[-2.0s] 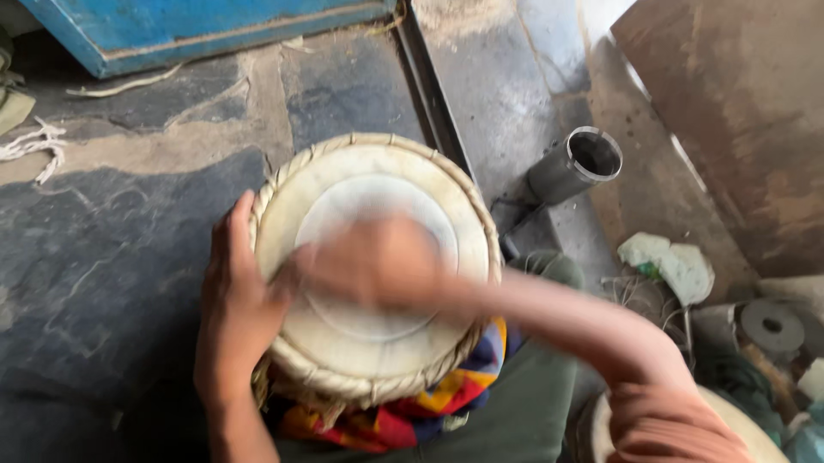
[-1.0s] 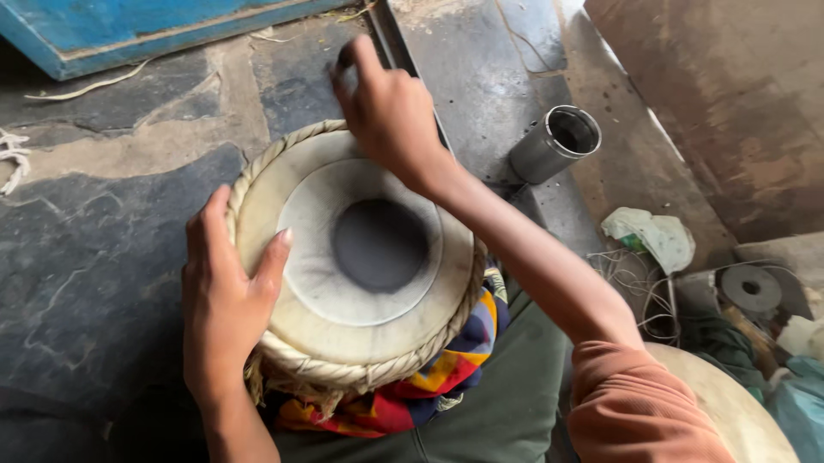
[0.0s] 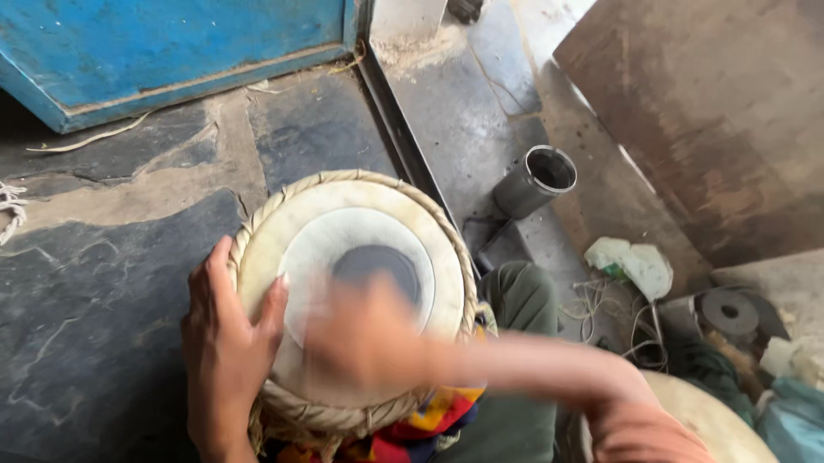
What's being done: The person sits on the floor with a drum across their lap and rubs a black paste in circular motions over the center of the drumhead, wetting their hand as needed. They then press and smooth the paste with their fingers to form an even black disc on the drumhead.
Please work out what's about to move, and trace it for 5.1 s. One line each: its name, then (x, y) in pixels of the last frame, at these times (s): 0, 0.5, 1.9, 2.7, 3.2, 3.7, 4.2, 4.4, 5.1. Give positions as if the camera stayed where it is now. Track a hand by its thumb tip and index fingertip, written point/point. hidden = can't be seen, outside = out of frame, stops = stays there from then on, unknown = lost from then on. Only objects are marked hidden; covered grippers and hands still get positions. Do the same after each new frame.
tabla drum with black center: (353, 296) (353, 289) (355, 290) (351, 292) (348, 291) (349, 291) (343, 293) (339, 298) (333, 296)
left hand: (281, 283)/(223, 241) (282, 286)/(228, 240) (278, 288)/(243, 254) (279, 290)/(246, 264) (280, 294)/(242, 266) (278, 294)/(238, 269) (270, 295)/(235, 274) (264, 297)/(234, 277) (240, 294)/(224, 276)
right hand: (338, 303)/(321, 286) (331, 293)/(322, 274) (340, 219)/(349, 202) (329, 258)/(331, 243) (326, 227)/(327, 215) (333, 327)/(332, 322) (300, 371)/(294, 364) (301, 233)/(299, 221) (322, 257)/(320, 239)

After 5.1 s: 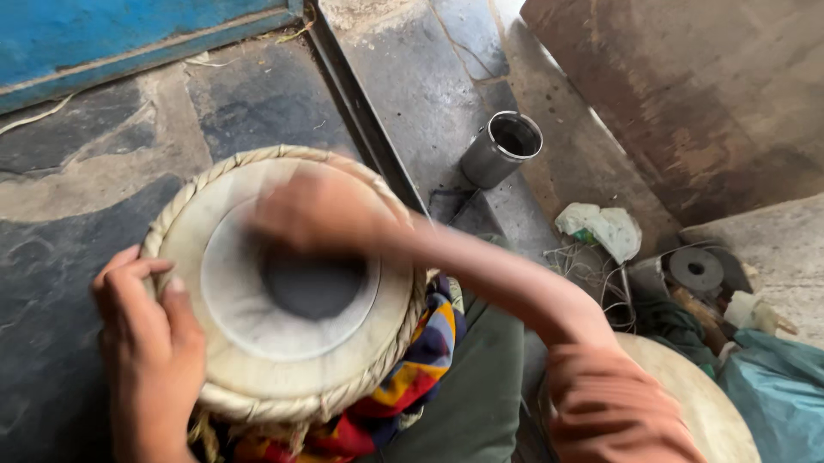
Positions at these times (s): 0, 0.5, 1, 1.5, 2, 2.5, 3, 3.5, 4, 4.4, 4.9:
smooth black polishing stone: hidden (258, 311) (303, 329) hidden hidden hidden hidden hidden hidden hidden hidden
left hand: (179, 285)/(158, 268) (303, 350)/(238, 299) (320, 313)/(290, 303) (328, 281)/(318, 281) (383, 272)/(375, 284) (318, 257)/(312, 263) (394, 313)/(379, 320) (292, 252)/(282, 260) (269, 265)/(256, 274) (255, 306)/(245, 322) (289, 446)/outside
right hand: (267, 240)/(262, 221) (251, 315)/(237, 269) (323, 216)/(300, 161) (319, 195)/(311, 156) (329, 175)/(314, 152) (333, 181)/(316, 154) (332, 197)/(315, 160) (326, 199)/(312, 168) (329, 198)/(313, 164) (331, 194)/(318, 155) (344, 197)/(327, 155)

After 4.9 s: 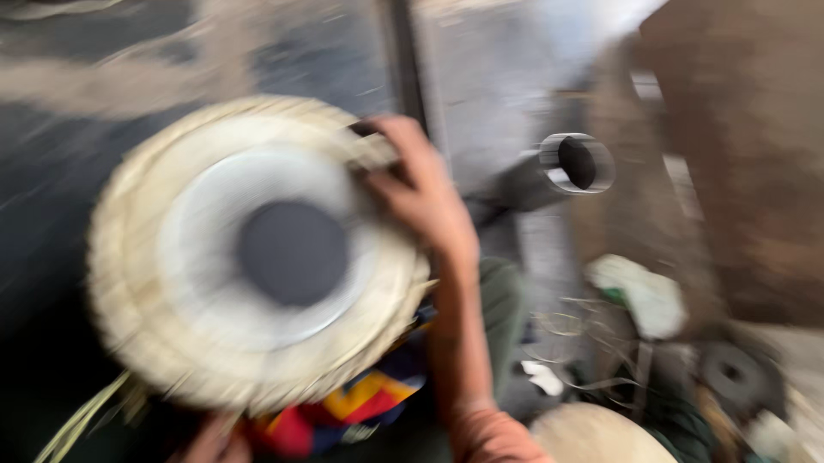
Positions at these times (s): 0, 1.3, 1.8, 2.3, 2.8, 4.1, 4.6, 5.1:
left hand: (247, 402)/(231, 420) (387, 252)/(375, 251) unknown
right hand: (370, 176)/(366, 126) (389, 153)/(380, 111) (393, 153)/(377, 120) (379, 146)/(367, 118) (528, 219)/(536, 198) (518, 281)/(533, 267) (547, 278)/(573, 274) (504, 296)/(507, 272)

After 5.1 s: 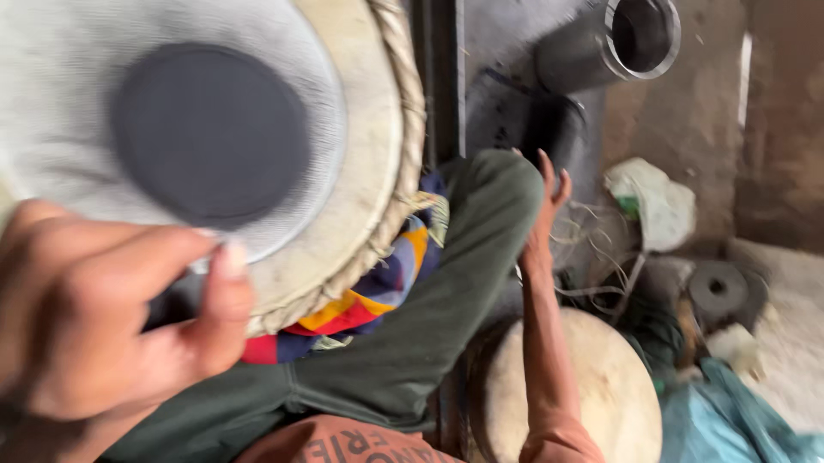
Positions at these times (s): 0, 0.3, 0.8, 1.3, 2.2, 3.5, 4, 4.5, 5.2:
smooth black polishing stone: (174, 304) (143, 280) (164, 242) (198, 255) (212, 260) (191, 268) (179, 269) (177, 261) (201, 268)
left hand: (238, 246)/(216, 237) (212, 236)/(187, 221) (208, 206)/(188, 192) (223, 203)/(216, 199) (249, 204)/(232, 194) (223, 217)/(210, 209) (201, 232)/(199, 224) (198, 224)/(197, 217) (232, 213)/(219, 208)
right hand: (505, 191)/(514, 165) (532, 187)/(551, 154) (515, 205)/(523, 176) (500, 215)/(501, 195) (597, 63)/(684, 4) (656, 73)/(699, 50) (526, 183)/(541, 163) (496, 199)/(501, 175) (503, 187)/(514, 159)

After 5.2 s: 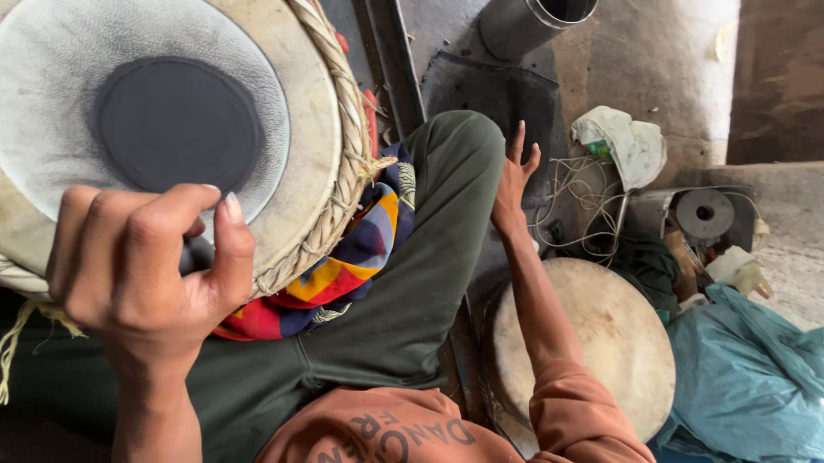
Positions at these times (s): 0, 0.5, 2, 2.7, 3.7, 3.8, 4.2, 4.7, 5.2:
smooth black polishing stone: (194, 256) (197, 258) (209, 254) (206, 255) (203, 254) (202, 255) (203, 257) (205, 257) (157, 273)
left hand: (212, 207)/(200, 202) (214, 208)/(200, 202) (233, 192)/(219, 201) (232, 188)/(216, 203) (225, 192)/(214, 201) (227, 191)/(214, 203) (228, 192)/(213, 203) (228, 196)/(217, 205) (147, 228)/(134, 215)
right hand: (477, 161)/(482, 133) (494, 170)/(502, 150) (491, 172)/(501, 146) (483, 184)/(487, 151) (505, 164)/(515, 146) (499, 161)/(511, 139) (484, 171)/(488, 143) (523, 150)/(531, 145) (496, 170)/(499, 149)

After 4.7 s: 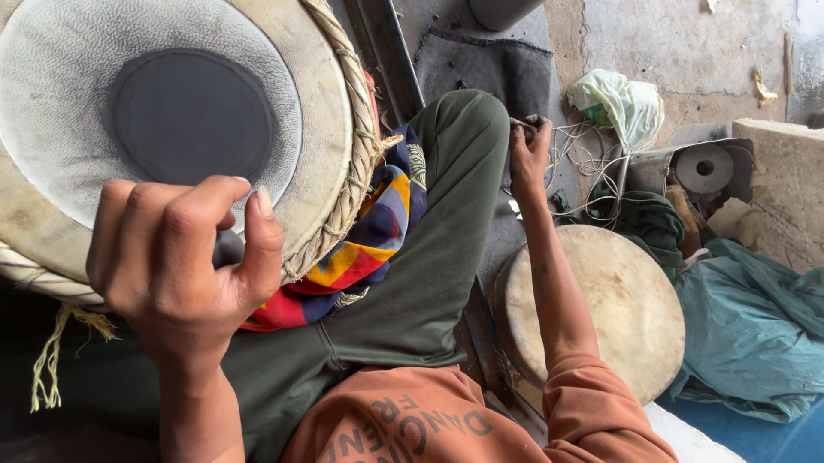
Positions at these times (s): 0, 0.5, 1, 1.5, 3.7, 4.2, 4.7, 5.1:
tabla drum with black center: (157, 118) (157, 118) (157, 118) (161, 115) (157, 110) (179, 86) (218, 118) outside
smooth black polishing stone: (228, 248) (177, 267) (258, 192) hidden hidden hidden hidden (66, 351)
left hand: (244, 186)/(235, 196) (172, 223)/(157, 211) (279, 162)/(264, 164) (370, 101)/(358, 86) unknown
right hand: (519, 122)/(527, 116) (494, 145)/(496, 123) outside outside outside outside outside (314, 138)/(288, 64)

